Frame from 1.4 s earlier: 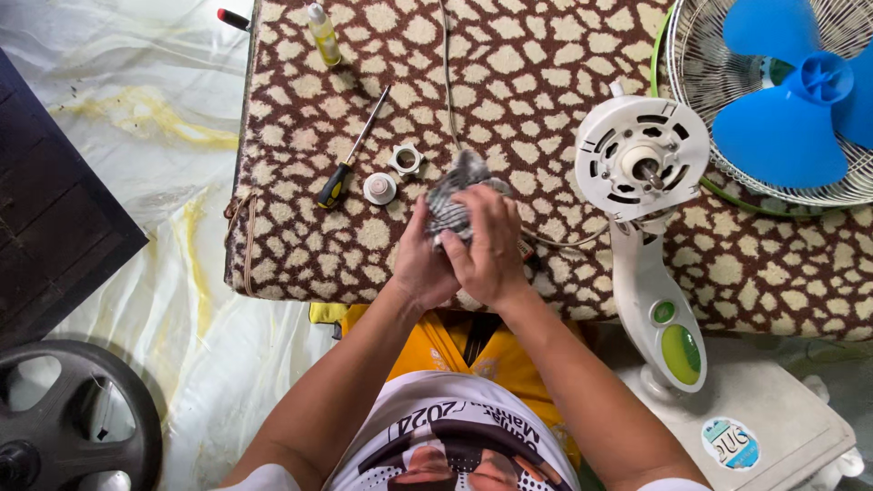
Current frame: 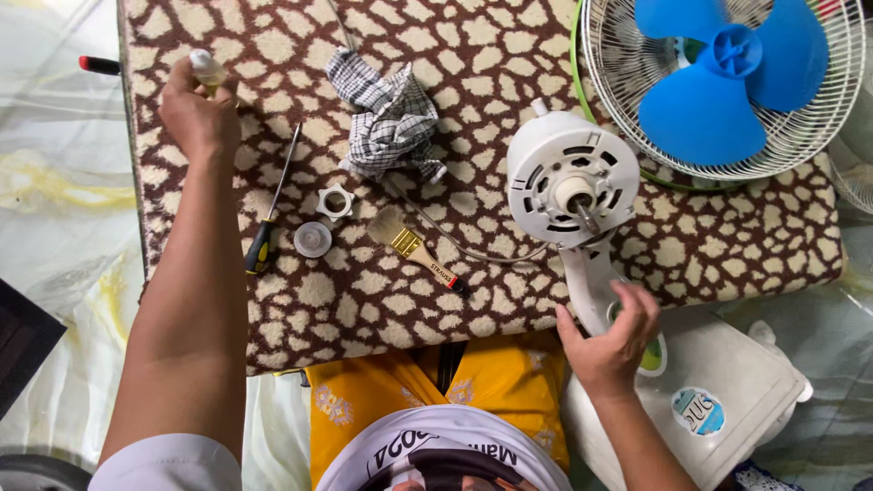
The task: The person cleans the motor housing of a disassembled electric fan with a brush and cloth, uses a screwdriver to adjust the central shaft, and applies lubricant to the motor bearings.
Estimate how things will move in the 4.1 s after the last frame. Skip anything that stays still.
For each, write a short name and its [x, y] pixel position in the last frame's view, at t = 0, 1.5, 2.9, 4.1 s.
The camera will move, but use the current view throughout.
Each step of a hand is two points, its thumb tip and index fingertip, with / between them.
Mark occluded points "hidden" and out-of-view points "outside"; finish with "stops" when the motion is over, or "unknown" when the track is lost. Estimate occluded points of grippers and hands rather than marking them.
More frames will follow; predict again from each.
small oil bottle with yellow label: [207, 76] [463, 116] [430, 87] [485, 162]
small white bottle cap: [201, 60] [476, 88] [432, 54] [476, 134]
white fan body with motor housing: [573, 184] [498, 185] [489, 156] [489, 156]
left hand: [228, 80]/[203, 60] [469, 164]/[459, 126] [456, 136]/[424, 111] [498, 222]/[482, 175]
right hand: [561, 308]/[614, 281] [537, 344]/[566, 276] [550, 142]/[549, 104] [483, 244]/[510, 193]

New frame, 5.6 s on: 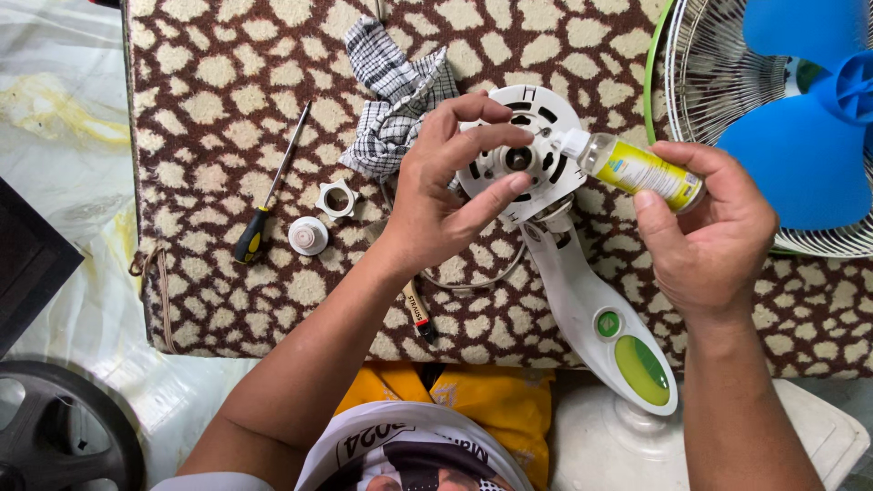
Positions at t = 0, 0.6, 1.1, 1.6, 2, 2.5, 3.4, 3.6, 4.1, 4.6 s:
small oil bottle with yellow label: [638, 172] [614, 126] [601, 23] [565, 22] [553, 11] [615, 32] [629, 138] [628, 138] [614, 131] [610, 124]
small white bottle cap: [572, 142] [605, 66] outside outside outside [294, 71] [305, 82] stops
left hand: [521, 181]/[520, 143] [601, 98]/[610, 40] outside outside outside [336, 76]/[316, 45] [517, 175]/[520, 151] [513, 177]/[516, 156] [484, 169]/[468, 125] [518, 171]/[519, 141]
right hand: [640, 188]/[656, 154] [642, 149]/[623, 101] [595, 50]/[611, 4] [549, 55]/[562, 7] [539, 49]/outside [609, 72]/[627, 19] [636, 148]/[655, 110] [630, 150]/[652, 108] [610, 140]/[639, 102] [602, 135]/[630, 102]

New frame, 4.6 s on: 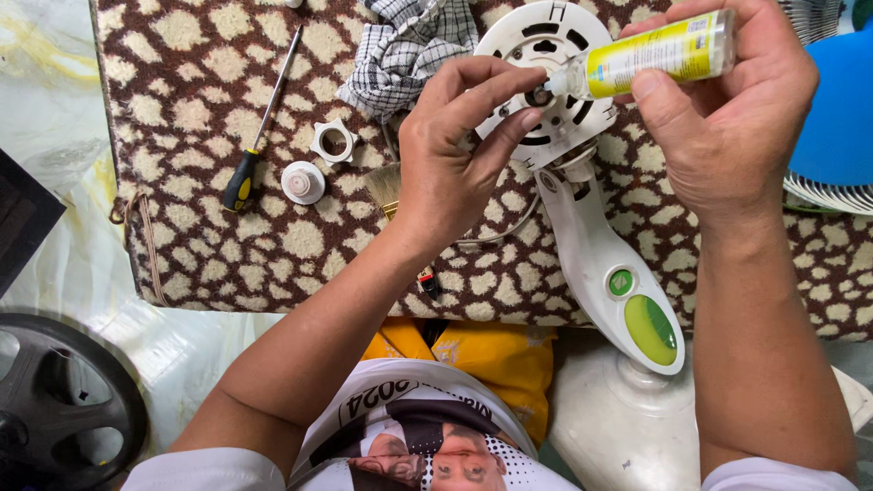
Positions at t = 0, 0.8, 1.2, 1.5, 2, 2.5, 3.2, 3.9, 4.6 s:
small oil bottle with yellow label: [649, 59] [641, 56] [636, 53] [631, 52] [628, 49] [626, 51] [628, 53] [642, 47] [646, 59]
left hand: [537, 115]/[541, 77] [530, 112]/[528, 91] [528, 115]/[529, 96] [527, 115]/[529, 96] [526, 115]/[527, 96] [527, 116]/[528, 98] [528, 116]/[529, 95] [526, 118]/[524, 86] [535, 162]/[454, 50]
right hand: [639, 72]/[677, 31] [622, 71]/[651, 34] [615, 68]/[650, 25] [611, 72]/[644, 27] [620, 75]/[642, 33] [614, 74]/[637, 27] [610, 75]/[640, 26] [643, 62]/[677, 16] [629, 85]/[661, 52]

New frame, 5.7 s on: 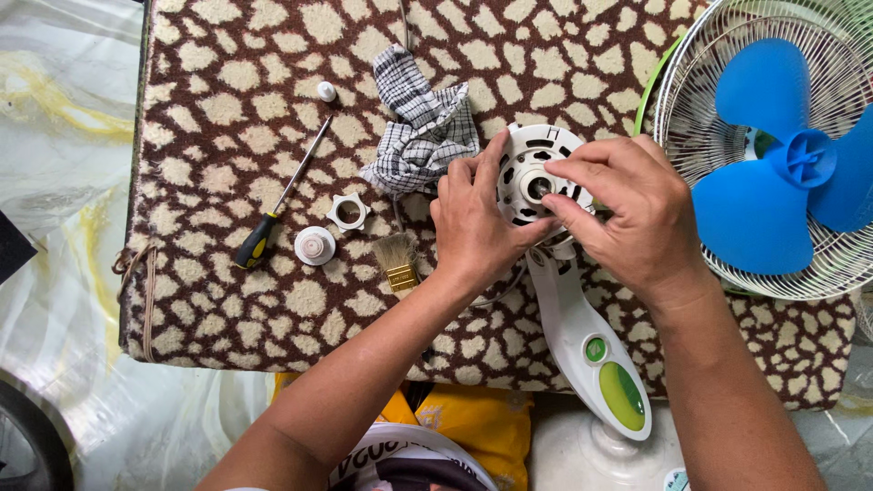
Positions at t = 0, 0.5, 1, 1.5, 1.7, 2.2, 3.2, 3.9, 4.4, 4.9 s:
right hand: [546, 200]/[554, 165] [539, 197]/[546, 184] [533, 197]/[554, 184] [534, 197]/[544, 187] [529, 203]/[550, 183] [535, 211]/[541, 183] [534, 207]/[557, 182] [534, 204]/[543, 190] [533, 214]/[547, 186] [528, 207]/[541, 192]

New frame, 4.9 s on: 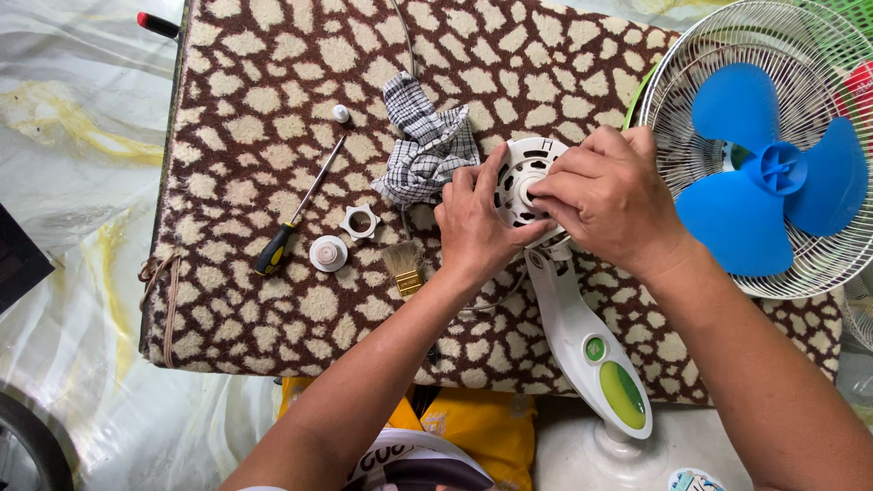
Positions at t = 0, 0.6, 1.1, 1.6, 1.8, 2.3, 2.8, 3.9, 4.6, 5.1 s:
right hand: [526, 205]/[538, 191] [526, 207]/[547, 185] [530, 213]/[554, 186] [531, 204]/[546, 191] [530, 216]/[550, 181] [528, 209]/[536, 192] [528, 208]/[536, 195] [554, 179]/[582, 156] [537, 212]/[543, 197] [531, 210]/[534, 195]

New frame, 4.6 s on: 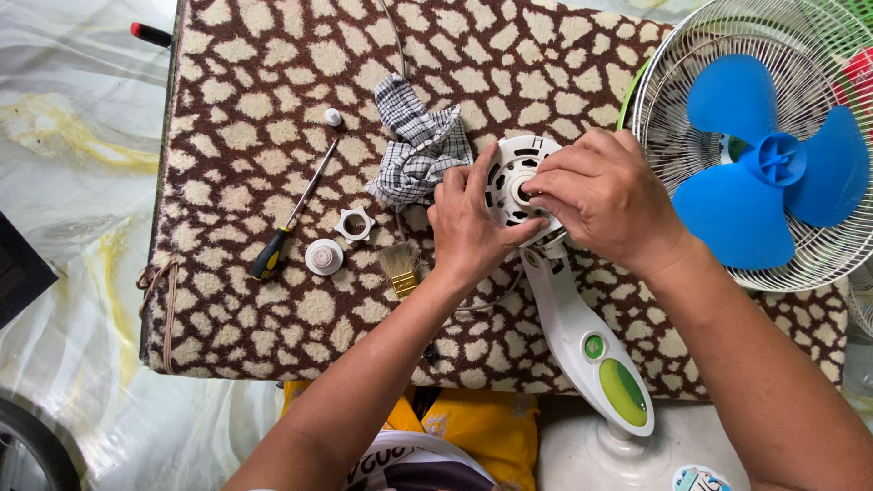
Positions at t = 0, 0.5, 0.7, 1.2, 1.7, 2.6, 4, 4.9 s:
small oil bottle with yellow label: hidden hidden hidden hidden [588, 197] [615, 189] [576, 183] [572, 183]
white fan body with motor housing: [527, 188] [527, 187] [526, 187] [526, 190] [522, 186] [546, 182] [536, 184] [537, 185]
left hand: [543, 230]/[491, 143] [539, 227]/[491, 143] [537, 227]/[490, 143] [537, 226]/[492, 143] [519, 230]/[478, 147] [545, 201]/[543, 182] [530, 200]/[535, 184] [530, 201]/[535, 184]
right hand: [528, 207]/[534, 191] [522, 205]/[525, 190] [520, 201]/[536, 188] [521, 204]/[524, 187] [605, 224]/[627, 197] [592, 201]/[611, 168] [577, 195]/[576, 163] [579, 179]/[576, 161]

